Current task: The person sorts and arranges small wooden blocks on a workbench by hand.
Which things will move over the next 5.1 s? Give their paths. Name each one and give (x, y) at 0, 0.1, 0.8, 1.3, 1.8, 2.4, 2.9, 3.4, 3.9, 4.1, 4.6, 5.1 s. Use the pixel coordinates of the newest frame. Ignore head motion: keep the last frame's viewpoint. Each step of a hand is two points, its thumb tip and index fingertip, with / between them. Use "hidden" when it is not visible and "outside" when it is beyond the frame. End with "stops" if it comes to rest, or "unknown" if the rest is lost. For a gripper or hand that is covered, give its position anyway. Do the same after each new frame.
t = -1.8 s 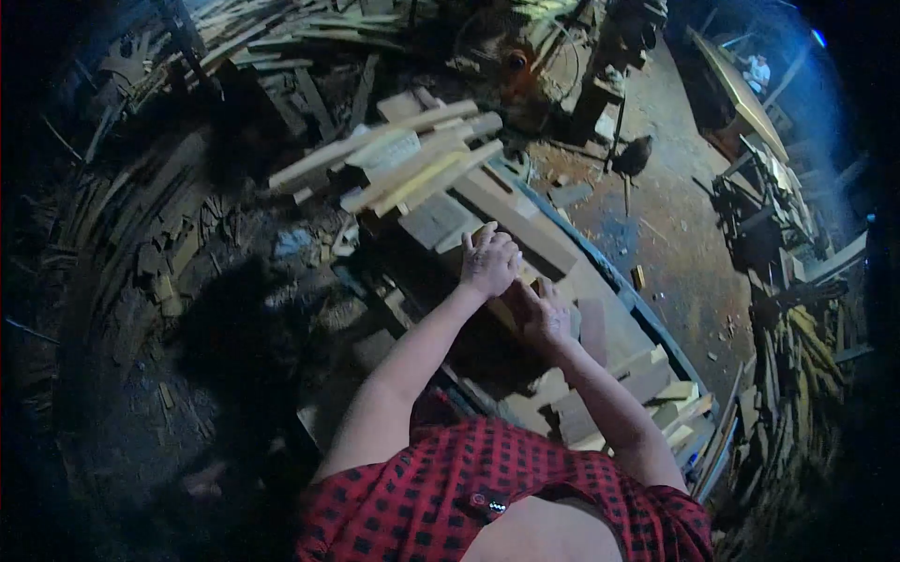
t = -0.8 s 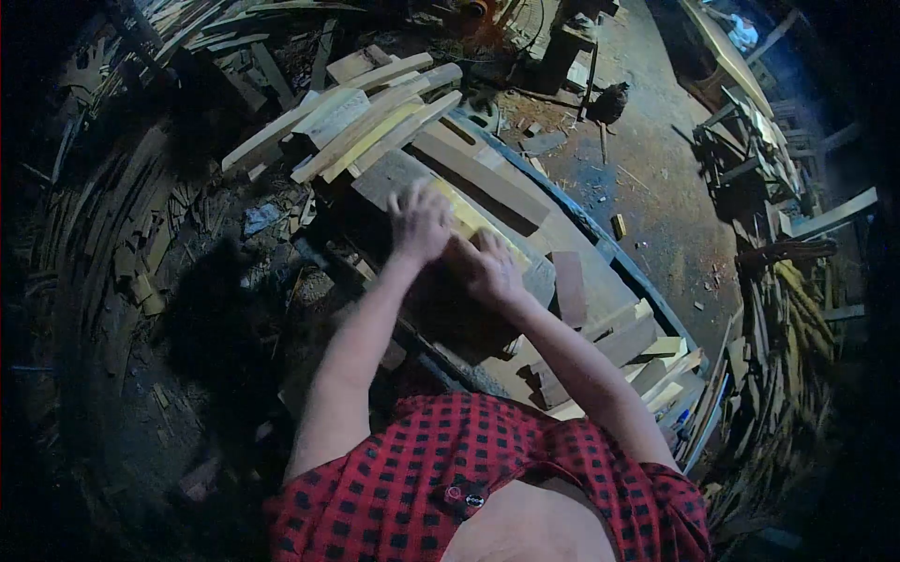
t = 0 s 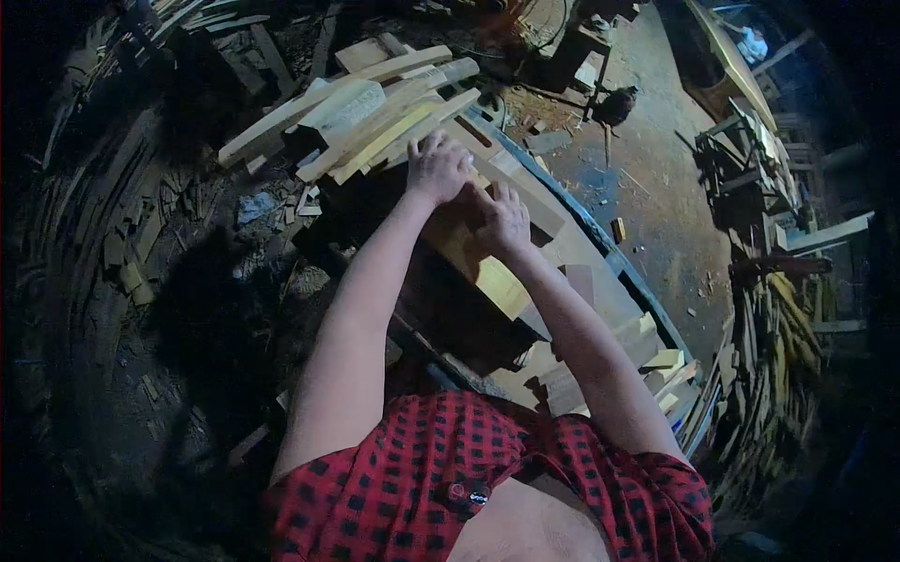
thick wooden sanding block: (468, 195) (471, 198) (509, 261) (472, 217) (530, 314) (443, 234) (530, 315) (466, 204) (547, 310) (490, 272) (474, 243) (511, 307)
left hand: (465, 158)/(462, 154) (471, 165)/(466, 160) (508, 224)/(504, 218) (469, 180)/(465, 175) (530, 286)/(528, 272) (437, 191)/(434, 182) (530, 288)/(525, 276) (464, 168)/(460, 164) (554, 283)/(552, 268) (492, 233)/(489, 223) (468, 207)/(466, 200) (507, 272)/(503, 258)
right hand: (475, 222)/(469, 182) (482, 229)/(474, 189) (511, 294)/(512, 251) (483, 247)/(473, 208) (535, 337)/(535, 310) (463, 261)/(446, 218) (534, 341)/(532, 306) (478, 237)/(471, 195) (550, 337)/(554, 304) (497, 297)/(496, 261) (478, 271)/(477, 237) (523, 334)/(515, 295)

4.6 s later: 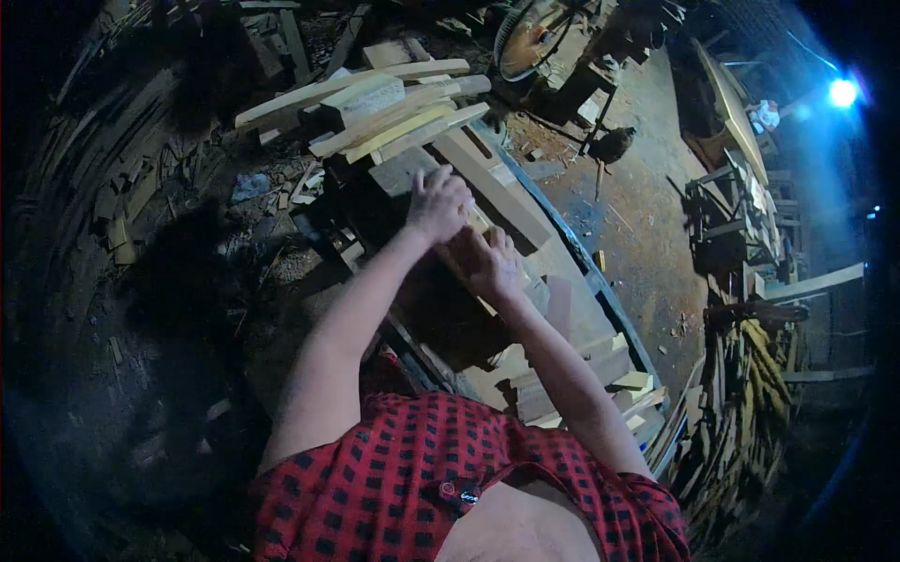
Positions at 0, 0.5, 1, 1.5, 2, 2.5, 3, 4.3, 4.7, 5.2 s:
thick wooden sanding block: (467, 236) (494, 299) (442, 224) (516, 307) (470, 196) (533, 314) (451, 199) (450, 239) (519, 323) (464, 191)
left hand: (466, 202)/(464, 196) (494, 266)/(492, 253) (444, 188)/(441, 181) (518, 282)/(517, 270) (472, 164)/(468, 159) (541, 289)/(540, 274) (451, 165)/(449, 160) (451, 199)/(448, 191) (523, 295)/(522, 282) (465, 162)/(464, 157)
right hand: (467, 262)/(470, 230) (502, 328)/(499, 287) (455, 247)/(447, 213) (520, 336)/(519, 304) (477, 222)/(475, 188) (526, 341)/(535, 308) (449, 229)/(454, 190) (465, 264)/(456, 225) (518, 347)/(521, 315) (464, 225)/(468, 186)

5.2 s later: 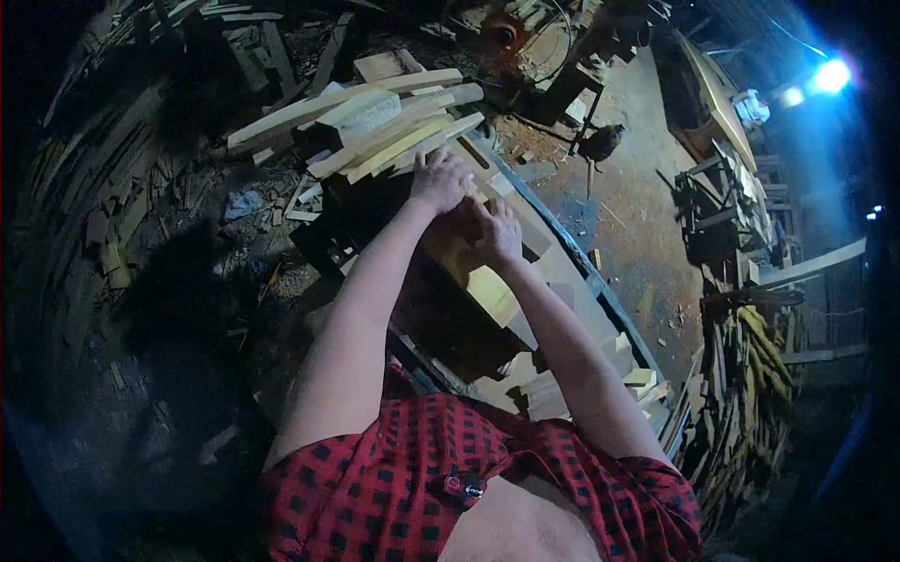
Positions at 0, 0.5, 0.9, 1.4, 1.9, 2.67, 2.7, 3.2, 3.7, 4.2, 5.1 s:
thick wooden sanding block: (467, 207) (528, 332) (460, 227) (483, 278) (492, 286) (536, 316) (538, 319) (454, 216) (511, 316) (459, 237) (514, 301)
left hand: (467, 177)/(464, 172) (531, 306)/(530, 292) (458, 195)/(457, 188) (480, 238)/(475, 230) (493, 249)/(486, 244) (536, 283)/(533, 272) (539, 290)/(537, 278) (452, 182)/(450, 177) (509, 281)/(504, 274) (454, 197)/(451, 195) (515, 270)/(513, 258)
right hand: (468, 240)/(471, 201) (525, 353)/(532, 328) (458, 256)/(464, 217) (488, 303)/(487, 266) (499, 314)/(498, 275) (533, 338)/(538, 308) (535, 344)/(541, 314) (456, 240)/(457, 207) (515, 345)/(514, 304) (465, 263)/(459, 223) (520, 326)/(520, 292)

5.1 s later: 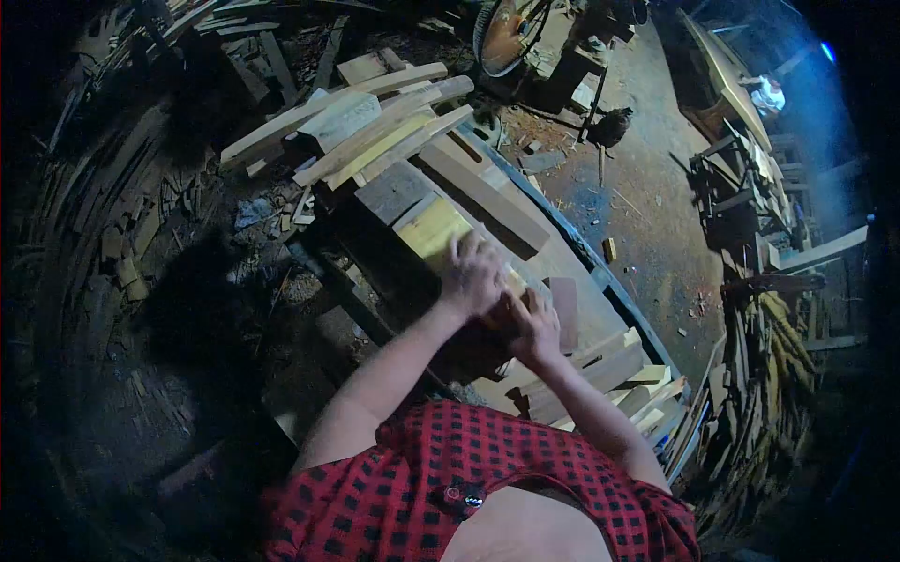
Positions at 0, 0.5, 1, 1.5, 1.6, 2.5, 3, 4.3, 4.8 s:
thick wooden sanding block: (502, 301) (474, 227) (590, 368) (595, 387) stops
flat yellow wooden board: (453, 249) (453, 249) (453, 249) (455, 257) (460, 260) (449, 264) (447, 263) (479, 259) (483, 265)
left hand: (501, 268)/(500, 256) (473, 203)/(472, 194) (509, 299)/(512, 263) (490, 243)/(440, 206) (502, 247)/(444, 214) (482, 253)/(422, 218) (476, 246)/(415, 221) (491, 244)/(452, 231) (498, 251)/(437, 208)
right hand: (511, 327)/(507, 291) (476, 268)/(474, 225) (573, 415)/(594, 394) (565, 427)/(599, 407) stops

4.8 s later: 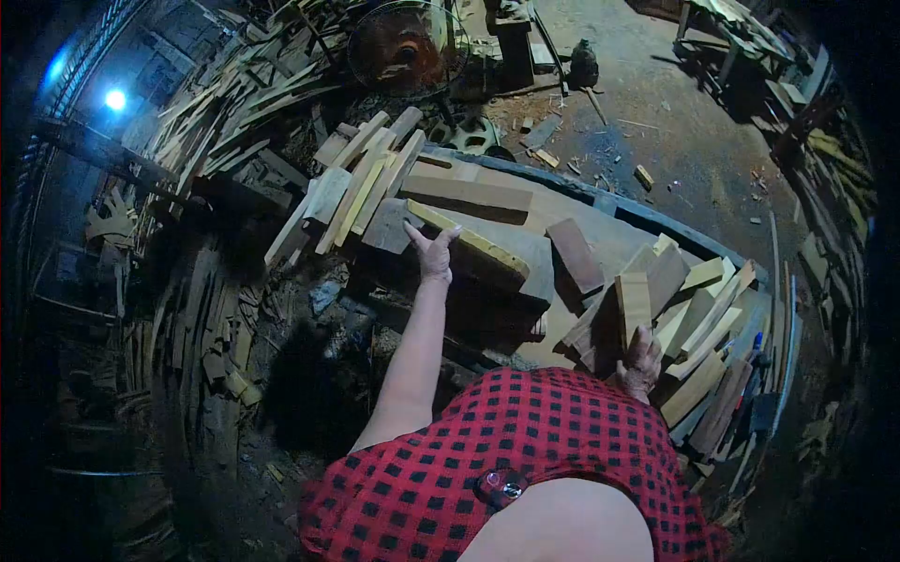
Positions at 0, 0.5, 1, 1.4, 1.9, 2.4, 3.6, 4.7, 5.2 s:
thick wooden sanding block: (634, 312) (622, 297) (492, 242) (491, 242) (415, 207) (455, 237) (495, 245) (492, 240) (384, 195)
flat yellow wooden board: (468, 246) (465, 240) (453, 236) (461, 234) (471, 221) (479, 209) (492, 222) (447, 233) (463, 230)
left hand: (457, 229)/(408, 222) (445, 224)/(404, 208) (418, 222)/(408, 203) (414, 222)/(418, 211) (442, 214)/(443, 196) (447, 213)/(445, 197) (449, 230)/(457, 219) (423, 223)/(427, 202) (431, 240)/(432, 229)
right hand: (622, 363)/(643, 327) (622, 346)/(637, 309) (534, 292)/(517, 252) (534, 294)/(511, 254) (449, 236)/(431, 214) (501, 286)/(471, 253) (538, 289)/(517, 258) (530, 283)/(510, 249) (425, 221)/(399, 196)

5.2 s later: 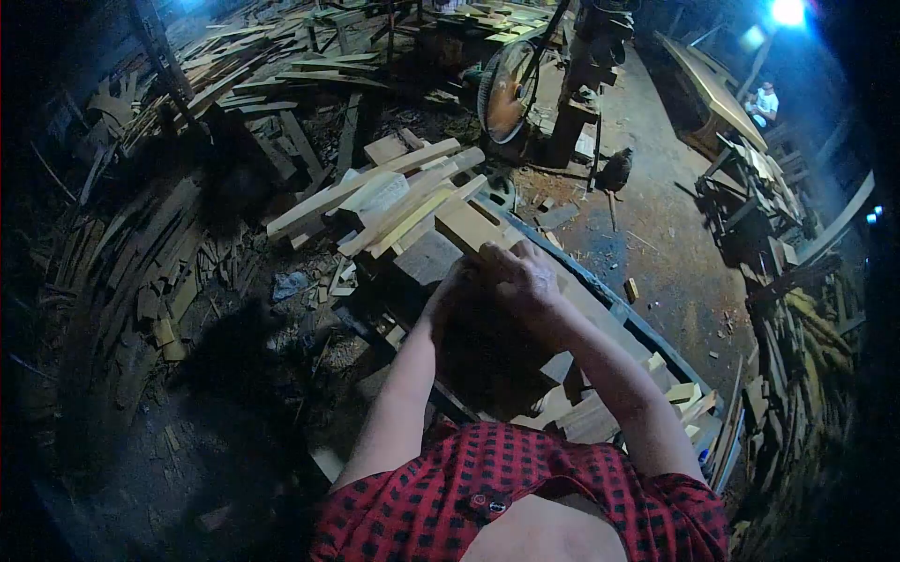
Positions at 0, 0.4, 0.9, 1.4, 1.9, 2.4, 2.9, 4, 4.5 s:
thick wooden sanding block: (475, 236) (570, 328) (493, 245) (652, 367) (625, 450) (631, 462) (656, 457) (595, 372) (529, 323)
flat yellow wooden board: (512, 296) (511, 295) (509, 299) (508, 303) (508, 303) (590, 346) (619, 400) (633, 418) (633, 418)
left hand: (471, 291)/(476, 280) (471, 256)/(475, 253) (465, 273)/(468, 266) (463, 282)/(466, 266) (452, 296)/(461, 278) (548, 330)/(553, 322) (595, 390)/(596, 386) (507, 412)/(510, 411) (523, 322)/(512, 291)
right hand: (504, 279)/(493, 245) (591, 373)/(588, 350) (518, 292)/(509, 260) (639, 408)/(661, 381) (603, 487)/(631, 465) (604, 497)/(633, 478) (625, 492)/(657, 476) (599, 413)/(612, 388) (547, 363)/(541, 334)

